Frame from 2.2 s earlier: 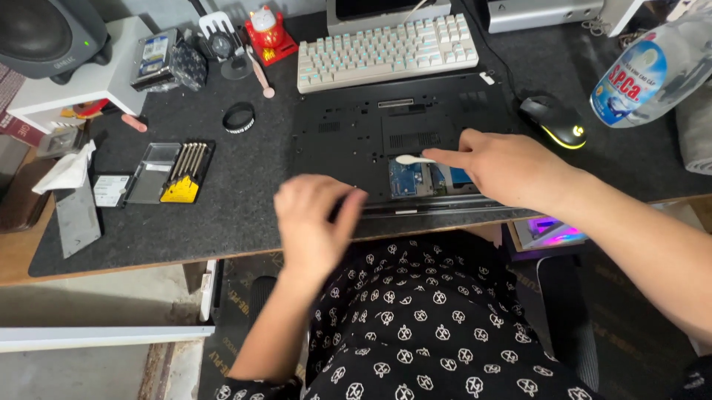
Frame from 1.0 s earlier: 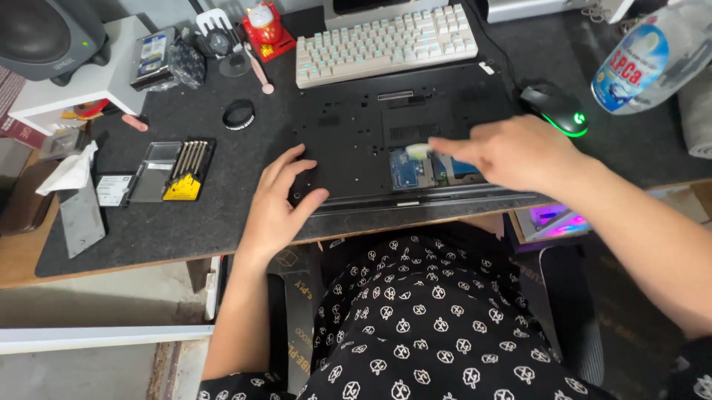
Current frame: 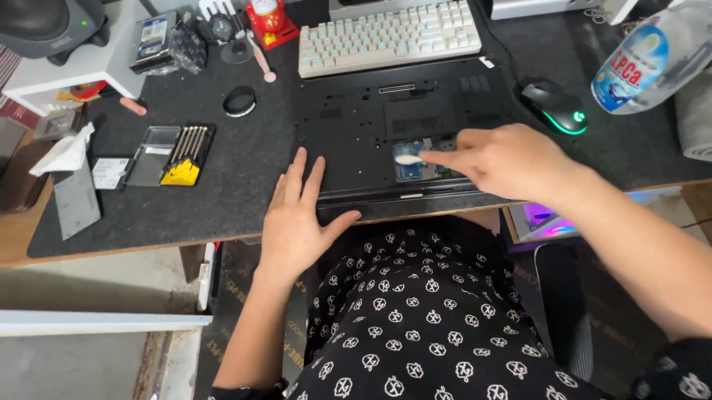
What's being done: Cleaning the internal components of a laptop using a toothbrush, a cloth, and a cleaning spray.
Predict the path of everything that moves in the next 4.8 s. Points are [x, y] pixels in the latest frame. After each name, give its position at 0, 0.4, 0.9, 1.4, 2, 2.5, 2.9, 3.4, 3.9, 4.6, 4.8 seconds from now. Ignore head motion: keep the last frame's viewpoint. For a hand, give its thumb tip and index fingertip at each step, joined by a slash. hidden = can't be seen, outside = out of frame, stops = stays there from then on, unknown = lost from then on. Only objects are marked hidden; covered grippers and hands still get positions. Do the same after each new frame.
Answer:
white toothbrush: [442, 160] [452, 146] [440, 177] [435, 186] [434, 186] [465, 157] [449, 142] [452, 134] [454, 144] stops
left hand: [361, 218]/[321, 164] [365, 221]/[322, 166] [367, 216]/[324, 174] [371, 235]/[339, 195] [357, 228]/[337, 197] [371, 233]/[338, 190] [363, 222]/[325, 173] [356, 212]/[305, 163] [357, 211]/[307, 166] stops
right hand: [464, 157]/[424, 157] [471, 157]/[447, 162] [468, 183]/[432, 166] [462, 204]/[432, 169] [463, 212]/[433, 166] [502, 166]/[445, 155] [481, 142]/[437, 145] [478, 141]/[451, 151] [462, 154]/[455, 154] [457, 158]/[443, 157] [463, 152]/[446, 153]

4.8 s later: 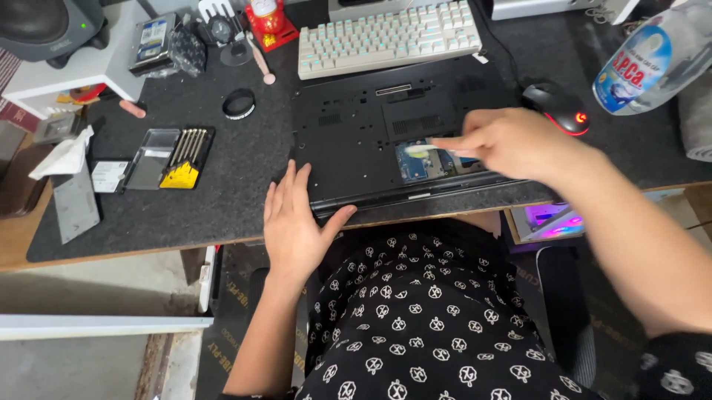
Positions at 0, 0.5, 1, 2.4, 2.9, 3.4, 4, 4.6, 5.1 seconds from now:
white toothbrush: [451, 147] [455, 151] [440, 171] [464, 134] [463, 130] [484, 145] [450, 183] [442, 192] [435, 187]
left hand: [354, 209]/[305, 165] [354, 208]/[305, 165] [355, 208]/[306, 167] [354, 208]/[309, 173] [352, 207]/[309, 173] [383, 224]/[353, 186] [493, 242]/[478, 196] [491, 253]/[469, 222] [486, 246]/[462, 217]
right hand: [462, 150]/[446, 151] [474, 164]/[447, 164] [466, 183]/[434, 163] [485, 140]/[439, 138] [498, 140]/[446, 135] [492, 183]/[504, 176] [512, 210]/[486, 161] [537, 117]/[538, 85] [542, 120]/[533, 97]

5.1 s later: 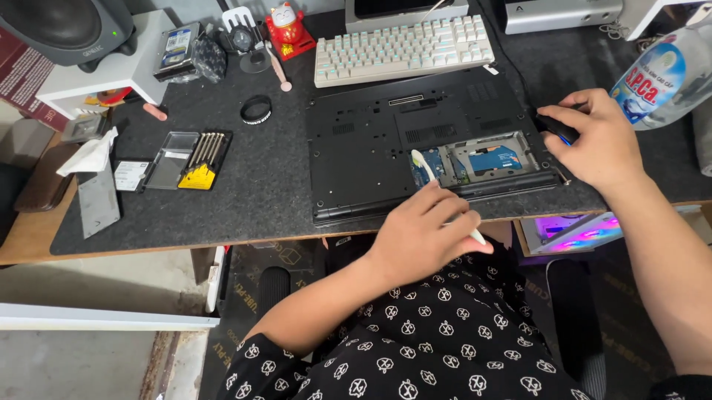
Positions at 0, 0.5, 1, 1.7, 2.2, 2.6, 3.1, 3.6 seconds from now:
white toothbrush: [445, 196] [446, 201] [456, 217] [453, 216] [451, 210] [451, 212] [459, 217] [465, 226]
black computer mouse with colored lights: [562, 126] [562, 127] [567, 125] [579, 118] stops
left hand: [494, 255]/[471, 226] [496, 273]/[474, 236] [500, 280]/[477, 247] [496, 279]/[475, 242] [496, 273]/[476, 241] [493, 275]/[476, 241] [498, 283]/[481, 249] [498, 286]/[483, 253]
right hand: [553, 133]/[544, 111] [551, 134]/[546, 105] [550, 135]/[546, 106] [554, 123]/[571, 93] stops

